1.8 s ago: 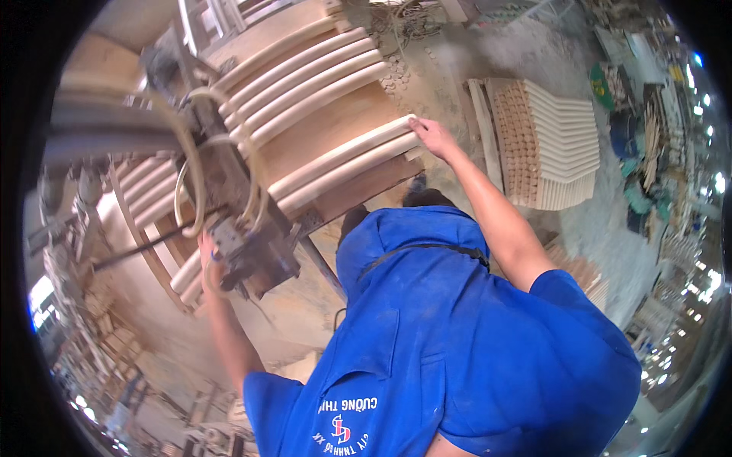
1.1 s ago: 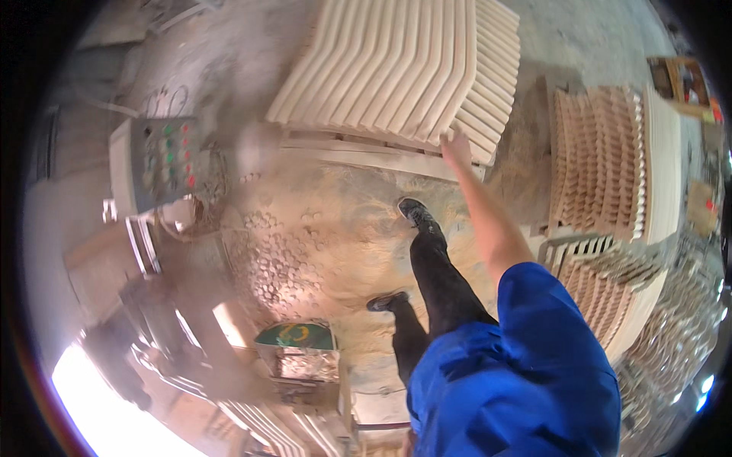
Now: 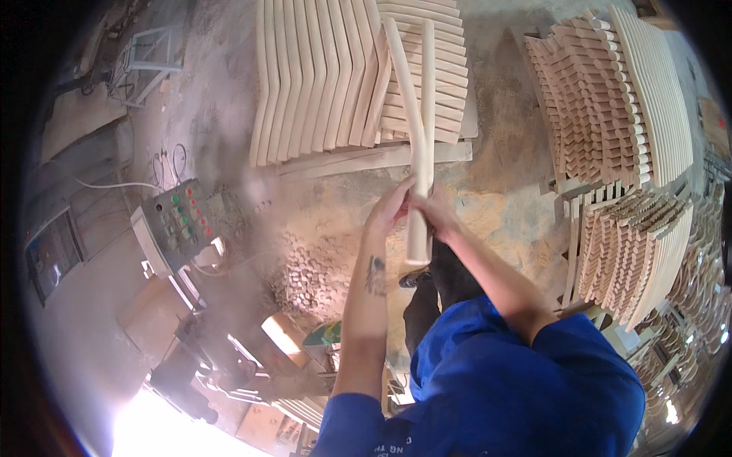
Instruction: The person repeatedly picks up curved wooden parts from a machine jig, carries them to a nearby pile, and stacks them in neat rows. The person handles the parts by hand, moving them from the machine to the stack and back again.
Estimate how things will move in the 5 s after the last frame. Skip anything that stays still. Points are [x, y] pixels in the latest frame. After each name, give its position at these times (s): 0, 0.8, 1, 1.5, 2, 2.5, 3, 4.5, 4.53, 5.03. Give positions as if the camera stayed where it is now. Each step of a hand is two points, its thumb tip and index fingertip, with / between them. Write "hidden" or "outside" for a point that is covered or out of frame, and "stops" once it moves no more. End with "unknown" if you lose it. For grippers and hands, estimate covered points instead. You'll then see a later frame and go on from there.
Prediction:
pair of curved wooden parts: [420, 143] [403, 267] [388, 314] [387, 408] [293, 375] [327, 399] [338, 416] [368, 406] stops
left hand: [415, 181]/[419, 186] [412, 342]/[399, 317] [422, 379]/[404, 352] [415, 423]/[387, 418] outside [384, 449]/[376, 450] [372, 422]/[352, 422] [372, 428]/[370, 430] [372, 429]/[371, 429] [372, 428]/[377, 426]
right hand: [410, 198]/[418, 180] [397, 222]/[389, 218] [374, 282]/[363, 271] [350, 408]/[328, 377] [261, 389]/[253, 367] [291, 408]/[285, 390] [319, 412]/[322, 405] [309, 369]/[311, 355] [310, 369]/[312, 355] [317, 380]/[316, 365]

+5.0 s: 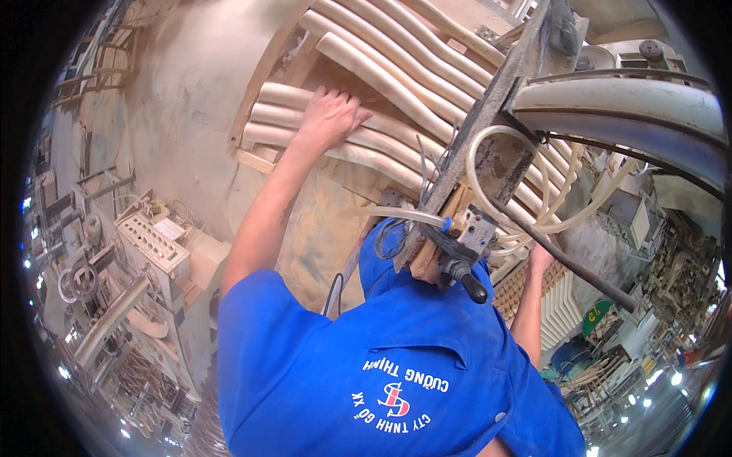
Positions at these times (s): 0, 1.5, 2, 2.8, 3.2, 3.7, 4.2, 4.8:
pair of curved wooden parts: [409, 146] [426, 133] [424, 133] [422, 132] [419, 132] [415, 128] [425, 130] [483, 164]
left hand: [369, 113]/[351, 108] [405, 115]/[399, 104] [399, 103]/[384, 97] [403, 108]/[394, 102] [413, 112]/[400, 106] [396, 102]/[379, 93] [420, 129]/[427, 112] [407, 142]/[417, 120]
right hand: [542, 225]/[540, 229] [559, 223]/[555, 223] [552, 216]/[549, 216] [548, 214]/[546, 212] [542, 214]/[539, 213] [545, 214]/[541, 213] [544, 213]/[540, 211] [554, 213]/[561, 211]

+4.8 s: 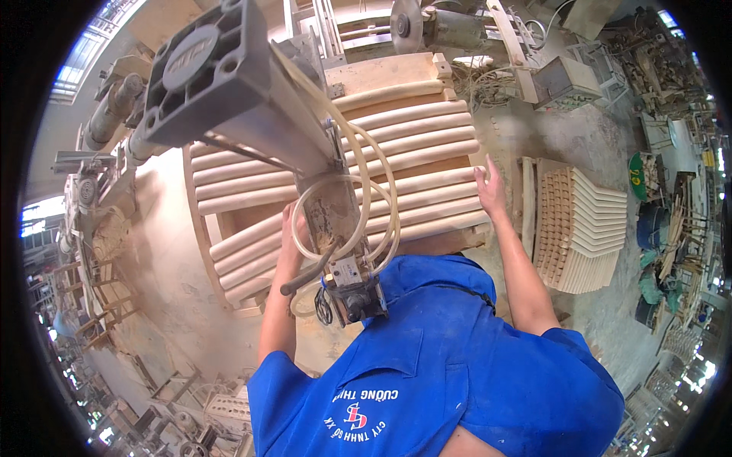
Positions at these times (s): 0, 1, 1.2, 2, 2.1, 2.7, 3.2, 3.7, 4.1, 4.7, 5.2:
small dark flat block: hidden [287, 45] [388, 44] [342, 199] [341, 196] hidden hidden [347, 188] [356, 193] [348, 183] [365, 186]
left hand: [320, 231]/[314, 211] [328, 242]/[318, 214] [324, 242]/[315, 215] [314, 260]/[306, 233] [317, 252]/[309, 225] [324, 226]/[320, 201] [328, 222]/[324, 198] [323, 225]/[319, 202] [322, 239]/[319, 217] [316, 259]/[313, 237] [307, 283]/[303, 261]
right hand: [469, 162]/[479, 151] [285, 55]/[296, 33] [411, 47]/[396, 38] [346, 197]/[334, 190] [345, 197]/[336, 190] [351, 193]/[351, 191] [338, 195]/[340, 196] [351, 198]/[341, 192] [364, 195]/[355, 181] [347, 190]/[340, 166] [373, 191]/[360, 177]

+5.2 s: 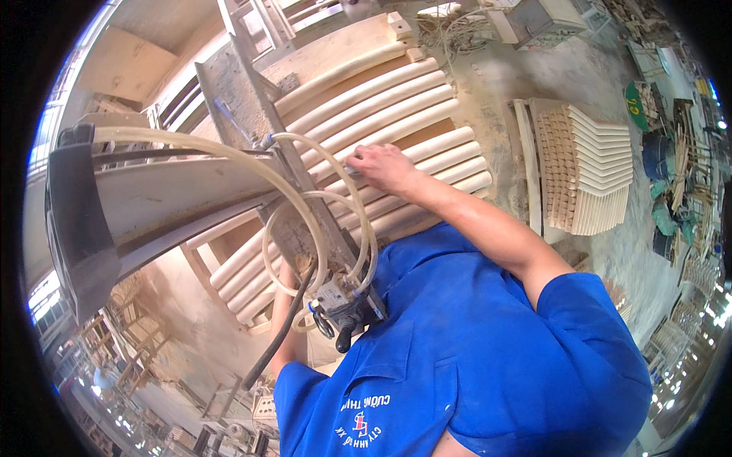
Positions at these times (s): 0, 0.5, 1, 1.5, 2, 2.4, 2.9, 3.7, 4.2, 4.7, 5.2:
pair of curved wooden parts: [349, 197] [349, 197] [349, 197] [349, 197] [349, 197] [349, 197] [349, 197] [296, 230] [288, 242] [287, 240] [293, 231]
small dark flat block: [350, 170] [317, 183] [327, 183] [338, 184] [341, 178] [344, 174] [347, 169] hidden hidden hidden hidden
left hand: [312, 281]/[305, 260] [307, 295]/[299, 276] [309, 279]/[303, 260] [310, 266]/[305, 248] [310, 262]/[307, 244] [310, 256]/[307, 239] [308, 219]/[306, 202] [264, 220]/[262, 230] [254, 239]/[249, 240] [253, 235]/[244, 234] [258, 238]/[243, 234]
right hand: [359, 173]/[343, 161] [317, 186]/[320, 185] [320, 187]/[323, 186] [341, 180]/[327, 177] [328, 189]/[323, 188] [328, 183]/[327, 187] [344, 180]/[336, 173] [478, 113]/[478, 118] [491, 105]/[477, 116] [485, 99]/[469, 116] [490, 115]/[470, 126]

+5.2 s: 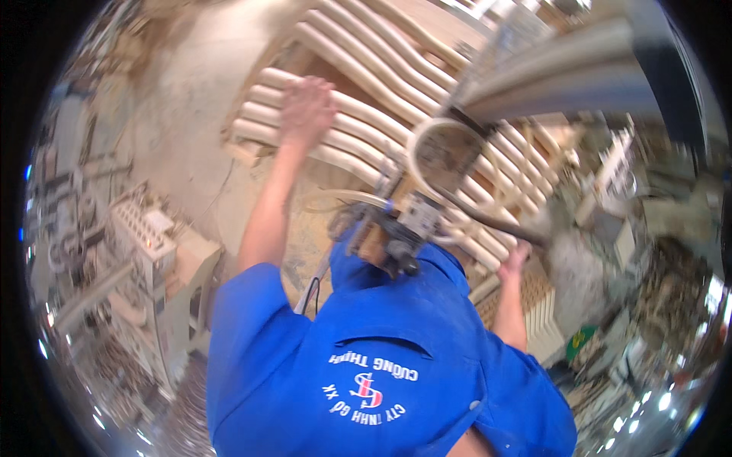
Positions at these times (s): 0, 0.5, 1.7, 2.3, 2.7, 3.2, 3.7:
pair of curved wooden parts: [380, 131] [384, 132] [416, 161] stops
sliding jig table with clamp and T-handle: [406, 120] [406, 120] [406, 120] [406, 120] [406, 120] [406, 120] [378, 207]
left hand: [338, 97]/[334, 79] [341, 107]/[341, 82] [412, 267]/[418, 260] [413, 381]/[412, 366] [373, 388]/[366, 373] [313, 413]/[305, 404] [287, 400]/[281, 389]
right hand: [532, 239]/[511, 228] [529, 226]/[506, 216] [485, 265]/[485, 261] [429, 311]/[427, 306] [435, 299]/[435, 293] [347, 340]/[346, 323] [282, 330]/[288, 315]

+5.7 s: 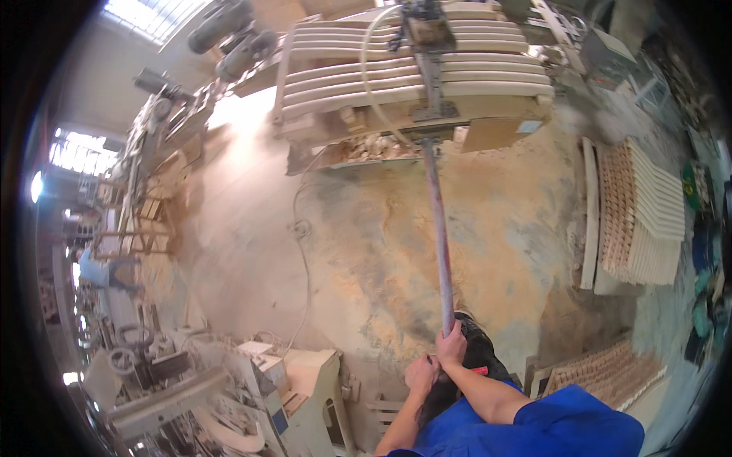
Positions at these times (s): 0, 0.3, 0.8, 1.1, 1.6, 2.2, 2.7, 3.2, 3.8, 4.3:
sliding jig table with clamp and T-handle: [417, 71] [417, 61] [414, 66] [412, 56] [410, 37] [409, 27] [402, 11] [399, 8] stops
left hand: [435, 354]/[427, 359] [443, 352]/[432, 352] [440, 347]/[433, 351] [444, 343]/[437, 345] [436, 314]/[429, 318] [437, 288]/[429, 290] [433, 258]/[424, 262] [427, 239]/[422, 246] [425, 232]/[420, 239] [424, 217]/[420, 224]
right hand: [440, 330]/[452, 321] [439, 324]/[451, 315] [444, 320]/[456, 311] [444, 313]/[455, 304] [437, 284]/[449, 275] [437, 252]/[447, 243] [432, 223]/[443, 214] [427, 205]/[447, 180] [429, 201]/[442, 180] [429, 185]/[440, 167]

